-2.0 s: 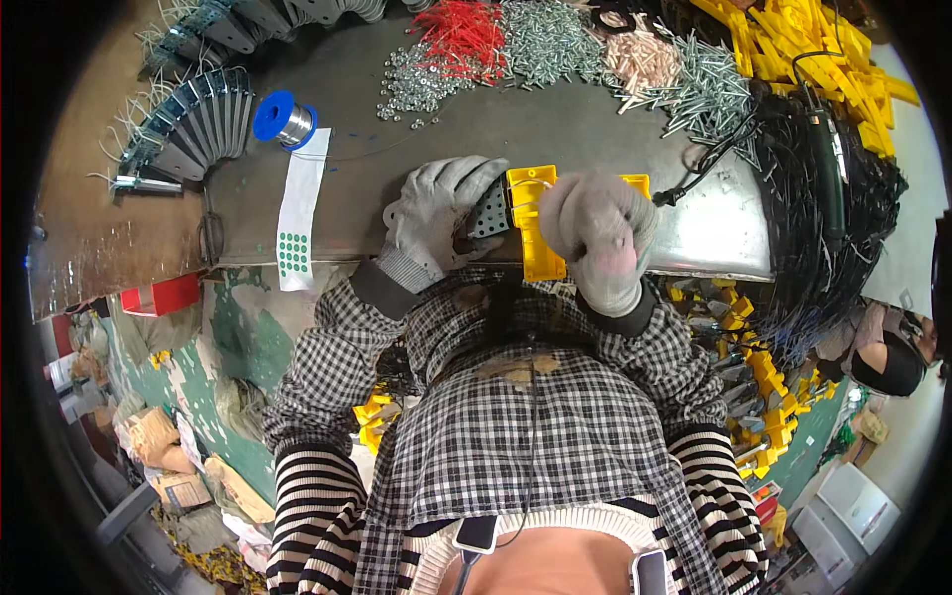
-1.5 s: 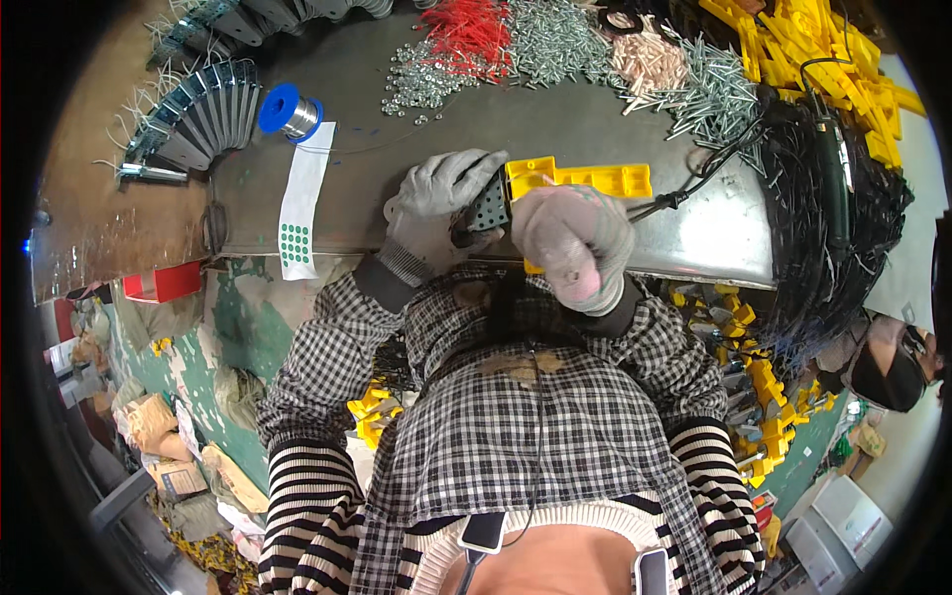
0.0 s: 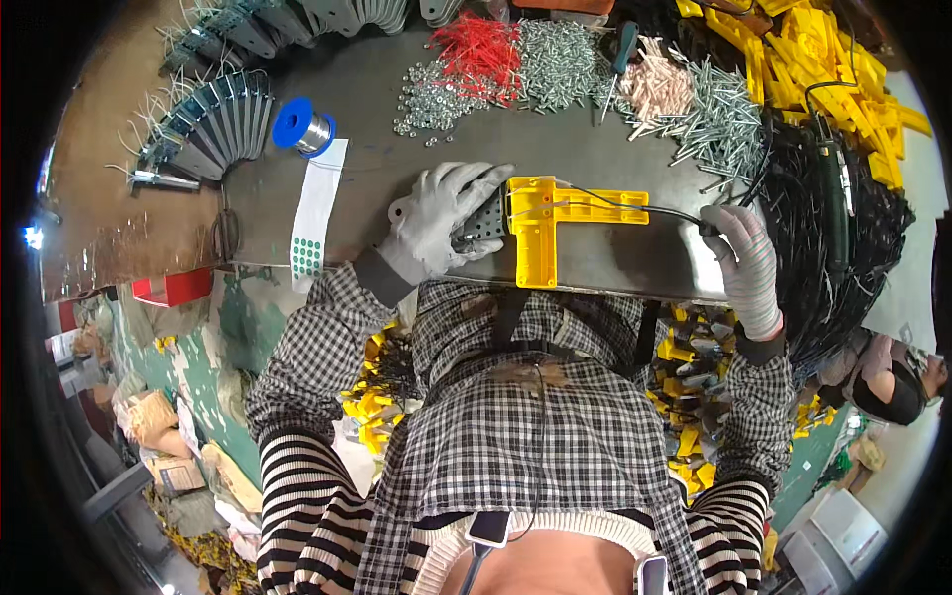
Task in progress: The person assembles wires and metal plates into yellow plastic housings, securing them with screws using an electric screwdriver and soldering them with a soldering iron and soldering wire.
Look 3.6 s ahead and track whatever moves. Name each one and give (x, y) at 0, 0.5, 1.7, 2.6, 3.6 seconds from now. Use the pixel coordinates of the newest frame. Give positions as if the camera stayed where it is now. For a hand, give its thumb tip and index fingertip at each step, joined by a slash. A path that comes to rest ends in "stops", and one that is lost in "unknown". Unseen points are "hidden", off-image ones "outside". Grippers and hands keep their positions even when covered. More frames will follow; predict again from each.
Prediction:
yellow housing base with metal plate: (524, 211) (519, 190) (540, 275) (525, 194) (509, 178)
black power cord: (696, 220) (692, 210) (697, 245) (634, 185) (675, 173)
left hand: (496, 244)/(508, 171) (497, 229)/(508, 170) (462, 260)/(499, 239) (516, 206)/(524, 189) (544, 285)/(556, 227)
right hand: (711, 242)/(710, 218) (715, 229)/(705, 204) (731, 227)/(734, 207) (649, 207)/(645, 179) (565, 190)/(574, 175)

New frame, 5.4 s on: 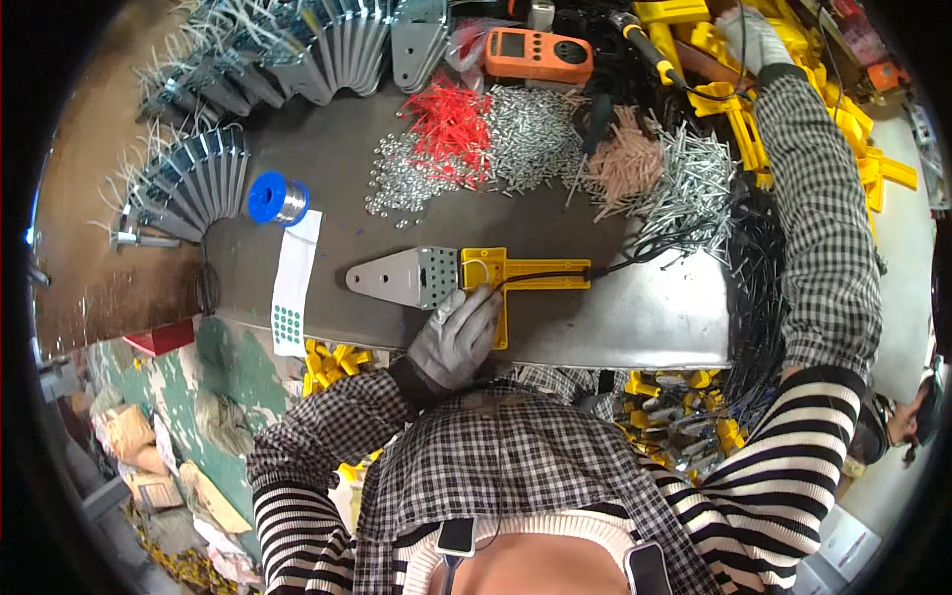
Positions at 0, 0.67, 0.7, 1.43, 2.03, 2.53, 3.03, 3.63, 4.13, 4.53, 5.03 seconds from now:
yellow housing base with metal plate: (470, 272) (468, 270) (469, 269) (474, 266) (429, 265) (410, 258) (393, 268) (472, 261) (484, 250) (471, 251) (453, 258)
yellow housing cover: hidden (719, 373) (686, 395) (687, 303) (476, 317) (485, 299) (485, 298) (483, 303) (483, 303) (490, 288) (494, 283)
left hand: (482, 337)/(496, 315) (503, 360)/(492, 312) (499, 356)/(491, 313) (509, 364)/(501, 310) (503, 380)/(489, 301) (491, 331)/(503, 257) (483, 312)/(504, 264) (472, 292)/(455, 227) (487, 311)/(462, 233) (513, 317)/(510, 239) (500, 314)/(487, 238)
right hand: (738, 29)/(743, 35) (697, 335)/(708, 297) (674, 341)/(691, 307) (659, 275)/(657, 225) (532, 290)/(516, 243) (631, 207)/(634, 169) (524, 218)/(522, 179) (532, 191)/(547, 137) (463, 206)/(472, 167) (658, 166)/(641, 141) (615, 165)/(613, 141)

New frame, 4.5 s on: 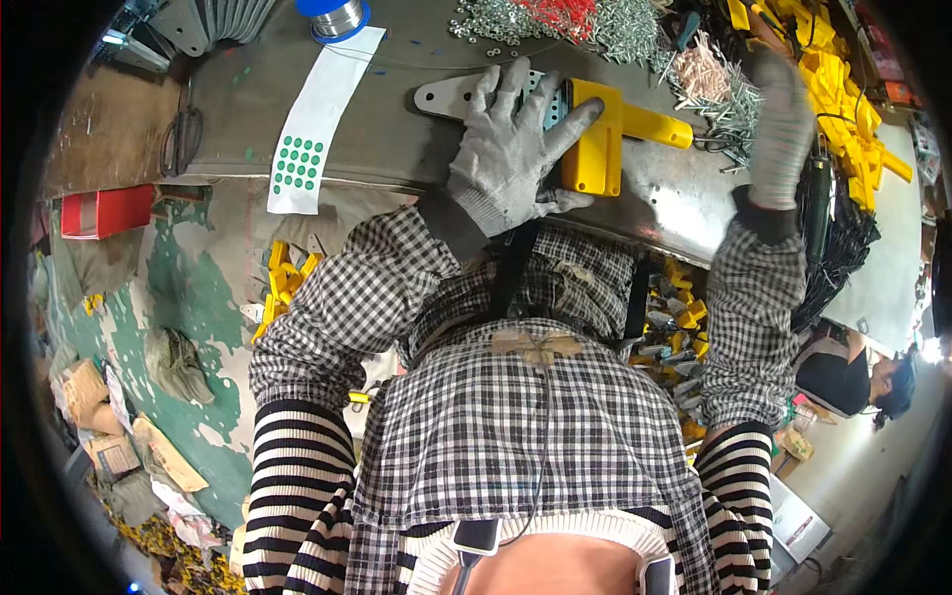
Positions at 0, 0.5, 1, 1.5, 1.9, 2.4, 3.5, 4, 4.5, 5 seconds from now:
yellow housing base with metal plate: (555, 106) (538, 103) (528, 99) (527, 97) (548, 97) (537, 91) (552, 126) stops
left hand: (580, 197)/(607, 99) (564, 193)/(584, 91) (546, 188)/(579, 91) (556, 191)/(587, 94) (575, 193)/(601, 128) (560, 190)/(578, 125) (577, 58)/(573, 59) (591, 90)/(619, 75) (553, 231)/(559, 212) (565, 236)/(567, 219)
right hand: (763, 72)/(744, 50) (722, 61)/(715, 44) (646, 107)/(632, 62) (592, 216)/(593, 88) (592, 204)/(606, 87) (708, 58)/(695, 47) (647, 83)/(645, 69) (630, 98)/(629, 86) (613, 229)/(606, 230) (606, 106)/(604, 86)

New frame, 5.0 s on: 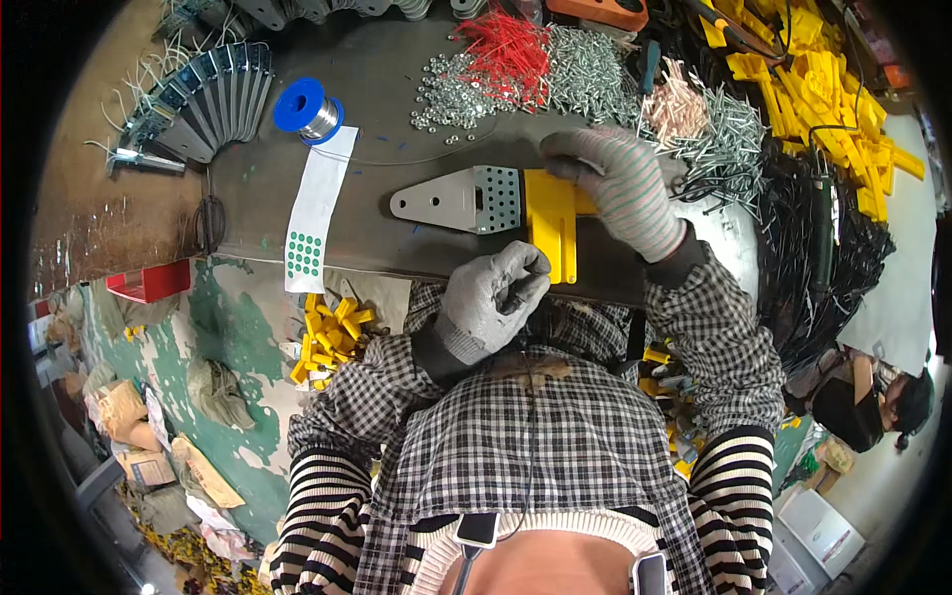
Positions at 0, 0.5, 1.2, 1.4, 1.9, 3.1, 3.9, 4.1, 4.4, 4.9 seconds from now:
yellow housing cover: (553, 214) (553, 214) (553, 214) (554, 215) (546, 214) (562, 218) (554, 213) (547, 216) (546, 264) (549, 276)
dark green electric screwdriver: (823, 232) (823, 232) (823, 232) (823, 232) (823, 232) (823, 232) (823, 232) (823, 220) (884, 266) (789, 178)
left hand: (541, 285)/(540, 271) (515, 116)/(522, 108) (517, 118)/(521, 114) (599, 163)/(607, 152) (616, 188)/(606, 179) (665, 146)/(655, 137) (579, 164)/(580, 151) (559, 173)/(554, 156) (605, 225)/(620, 183) (607, 229)/(609, 193)
right hand: (560, 169)/(556, 150) (602, 139)/(594, 121) (640, 199)/(641, 178) (633, 222)/(636, 204) (639, 241)/(634, 214) (657, 229)/(663, 210) (685, 231)/(706, 203) (816, 239)/(842, 222) (891, 256)/(884, 231) (771, 158)/(757, 113)

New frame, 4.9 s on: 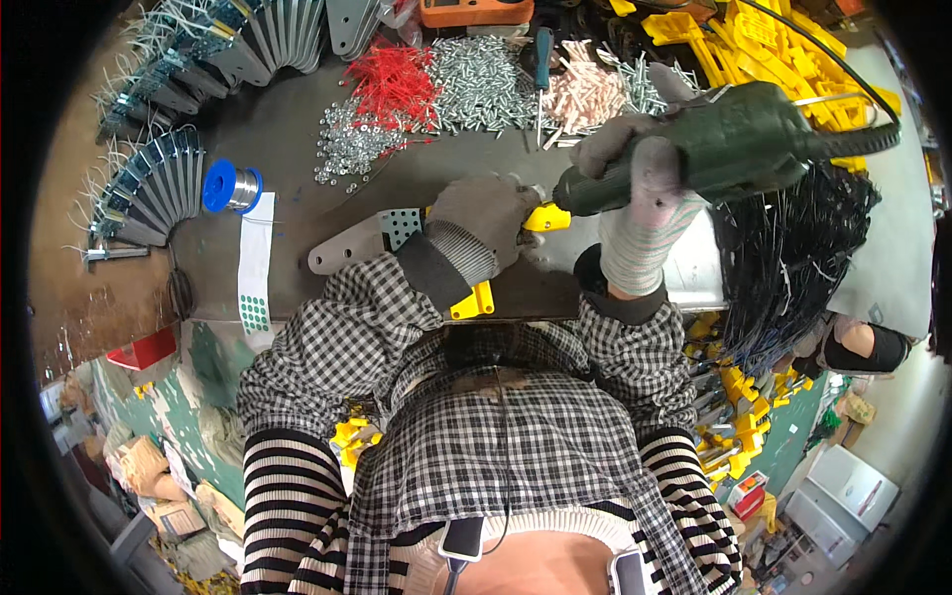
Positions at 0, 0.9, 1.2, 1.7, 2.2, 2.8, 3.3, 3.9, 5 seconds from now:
yellow housing base with metal plate: (405, 229) (414, 232) (414, 229) (412, 228) (401, 210) (421, 195) (428, 195) (441, 190) (469, 245)
yellow housing cover: (473, 299) (485, 305) (483, 304) (482, 304) (482, 278) (505, 257) (514, 257) (526, 256) (519, 231)
dark green electric screwdriver: (707, 152) (689, 197) (694, 212) (686, 216) (672, 199) (521, 315) (557, 312) (475, 347) (487, 118)
left hand: (532, 240)/(529, 201) (540, 243)/(530, 205) (541, 243)/(535, 208) (544, 238)/(529, 210) (510, 221)/(514, 186) (515, 232)/(530, 163) (521, 213)/(520, 177) (522, 198)/(519, 182) (550, 292)/(566, 256)
right hand: (656, 137)/(661, 81) (571, 176)/(582, 145) (618, 232)/(617, 165) (601, 251)/(605, 175) (584, 177)/(627, 119) (469, 357)/(458, 286) (529, 303)/(540, 223) (418, 324)/(453, 266) (412, 180)/(408, 105)

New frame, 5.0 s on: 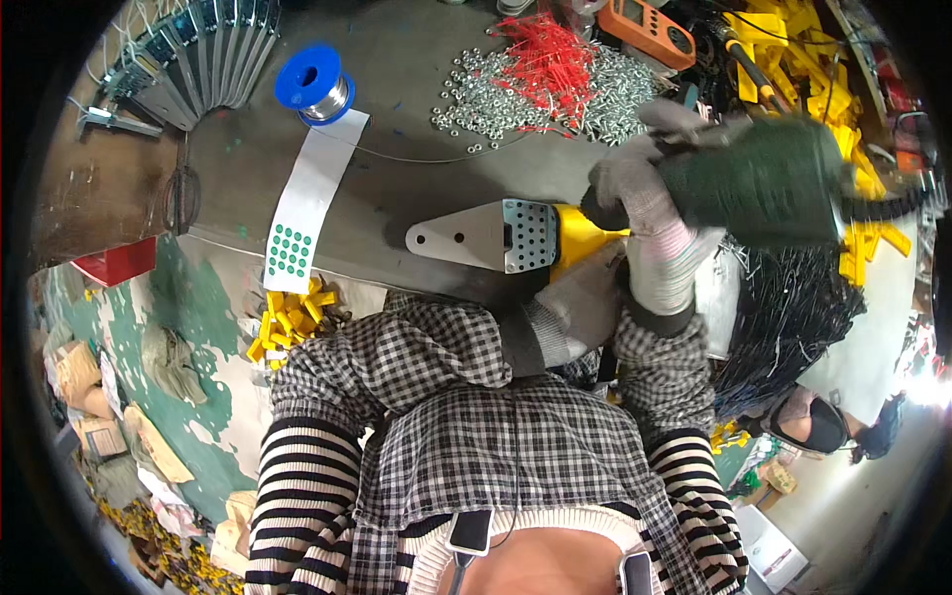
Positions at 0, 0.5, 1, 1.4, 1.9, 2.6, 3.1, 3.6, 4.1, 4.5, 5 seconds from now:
yellow housing base with metal plate: (535, 237) (511, 214) (496, 215) (501, 212) (502, 217) (505, 224) stops
yellow housing cover: (580, 238) (563, 228) (546, 231) (550, 230) (551, 235) stops
dark green electric screwdriver: (729, 186) (730, 222) (703, 205) (693, 200) (697, 209) (697, 214) (704, 223) stops
left hand: (616, 306)/(636, 278) (445, 211)/(463, 167) (439, 208)/(456, 166) (443, 205)/(457, 157) (444, 134)/(439, 134) (503, 221)/(508, 209) (505, 215)/(509, 201) (507, 210)/(514, 198) (506, 211)/(514, 196) (504, 208)/(511, 198) (512, 214)/(520, 200)
right hand: (614, 183)/(639, 117) (772, 205)/(758, 194) (737, 184)/(720, 176) (722, 175)/(705, 174) (727, 185)/(707, 175) (731, 193)/(711, 182) (736, 201)/(719, 196) stops

